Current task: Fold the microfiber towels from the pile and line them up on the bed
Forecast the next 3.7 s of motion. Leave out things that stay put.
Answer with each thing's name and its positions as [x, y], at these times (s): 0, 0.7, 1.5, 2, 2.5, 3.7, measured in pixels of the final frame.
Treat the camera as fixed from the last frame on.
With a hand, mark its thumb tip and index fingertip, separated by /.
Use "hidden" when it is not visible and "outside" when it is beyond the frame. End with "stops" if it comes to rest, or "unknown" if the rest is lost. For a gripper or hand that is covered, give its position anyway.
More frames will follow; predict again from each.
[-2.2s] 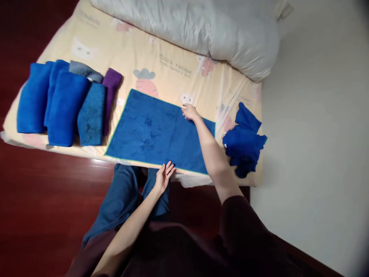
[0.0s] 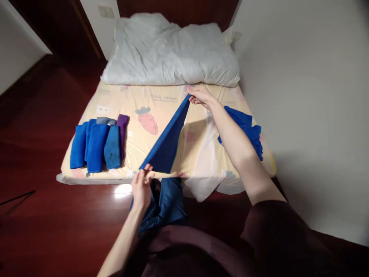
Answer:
blue towel with green trim: [167, 144] [163, 148] [175, 146] [179, 146] [183, 150] [170, 116]
left hand: [143, 169]/[145, 170] [66, 115]/[66, 119] [90, 105]/[87, 110] unknown
right hand: [184, 89]/[188, 93] [238, 113]/[237, 122] [263, 130]/[261, 125] [260, 143]/[261, 132] [260, 150]/[261, 139] [226, 118]/[229, 117]

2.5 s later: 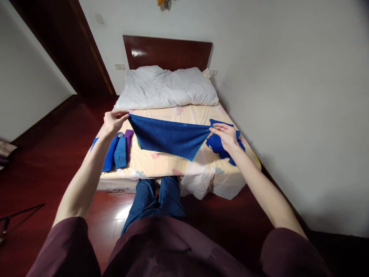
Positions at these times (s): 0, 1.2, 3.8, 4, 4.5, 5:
blue towel with green trim: [169, 137] [162, 122] [164, 163] [164, 164] [164, 163] [165, 159]
left hand: [131, 115]/[126, 113] [131, 115]/[129, 113] [145, 143]/[144, 144] [145, 141]/[145, 142] [146, 140]/[146, 140] [147, 137]/[146, 139]
right hand: [209, 129]/[213, 125] [196, 119]/[200, 119] [181, 144]/[183, 145] [182, 143]/[183, 145] [181, 140]/[182, 142] [183, 138]/[183, 139]

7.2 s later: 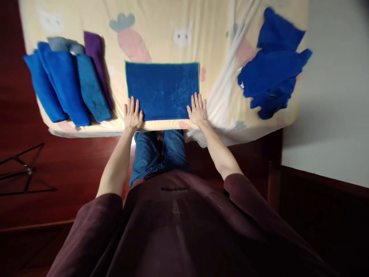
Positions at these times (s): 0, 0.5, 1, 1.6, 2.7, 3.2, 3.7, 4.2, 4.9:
blue towel with green trim: [163, 91] [163, 91] [163, 91] [163, 91] [161, 99] stops
left hand: [146, 112]/[139, 100] [147, 150]/[148, 146] [128, 123]/[125, 121] [132, 116]/[124, 110] [129, 128]/[131, 122] [129, 127]/[134, 121] [130, 124]/[133, 119] [128, 117]/[127, 125] [128, 117]/[128, 119]
right hand: [187, 105]/[191, 93] [184, 153]/[181, 148] [201, 121]/[202, 118] [195, 111]/[198, 111] [198, 123]/[193, 116] [198, 124]/[192, 116] [198, 120]/[194, 113] [199, 112]/[200, 119] [199, 109]/[197, 112]

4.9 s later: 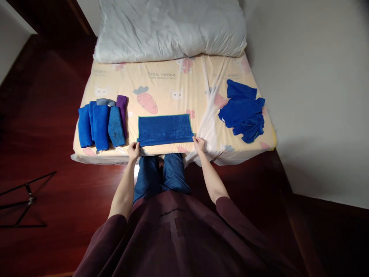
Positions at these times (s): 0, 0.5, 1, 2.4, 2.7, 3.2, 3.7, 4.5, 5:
blue towel with green trim: [165, 130] [165, 130] [164, 131] [165, 138] [165, 137] [166, 137] [166, 138] [165, 137] [166, 142]
left hand: [139, 142]/[139, 144] [156, 150]/[157, 141] [150, 148]/[152, 139] [137, 152]/[140, 146] [138, 148]/[139, 146] [137, 143]/[137, 147] [139, 145]/[137, 141] [142, 150]/[148, 142] [138, 153]/[143, 144]
right hand: [193, 136]/[193, 139] [177, 145]/[176, 137] [182, 145]/[183, 138] [195, 148]/[191, 141] [194, 145]/[192, 143] [194, 142]/[194, 144] [196, 146]/[195, 143] [188, 149]/[183, 142] [192, 150]/[188, 142]

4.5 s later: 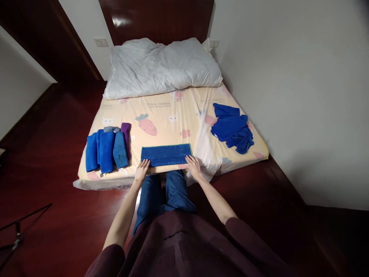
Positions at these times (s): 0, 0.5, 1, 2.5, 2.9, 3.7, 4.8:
blue towel with green trim: [166, 155] [167, 159] [167, 158] [166, 162] [166, 161] [165, 157] [165, 158]
left hand: [146, 170]/[151, 161] [141, 173]/[146, 164] [141, 164]/[141, 164] [145, 171]/[152, 163] [142, 168]/[145, 163] [142, 158]/[141, 157] [148, 167]/[148, 169]
right hand: [188, 165]/[184, 158] [193, 165]/[188, 159] [192, 158]/[193, 157] [189, 165]/[182, 160] [191, 161]/[187, 158] [188, 153]/[189, 154] [187, 157]/[182, 152]

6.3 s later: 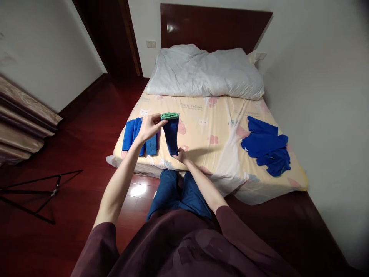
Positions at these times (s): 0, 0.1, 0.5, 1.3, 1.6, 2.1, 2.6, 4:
blue towel with green trim: [171, 135] [165, 133] [160, 133] [160, 131] [159, 126] [159, 131] stops
left hand: [169, 121]/[167, 123] [163, 118]/[162, 118] [156, 117]/[155, 118] [161, 131]/[162, 126] [169, 139]/[170, 137] [171, 168]/[176, 162] [174, 182]/[176, 182] [175, 182]/[178, 183]
right hand: [175, 155]/[176, 152] [167, 154]/[168, 152] [159, 154]/[160, 152] [161, 154]/[165, 146] [159, 154]/[158, 148] [175, 169]/[172, 166] [199, 177]/[197, 182] [259, 131]/[258, 131]

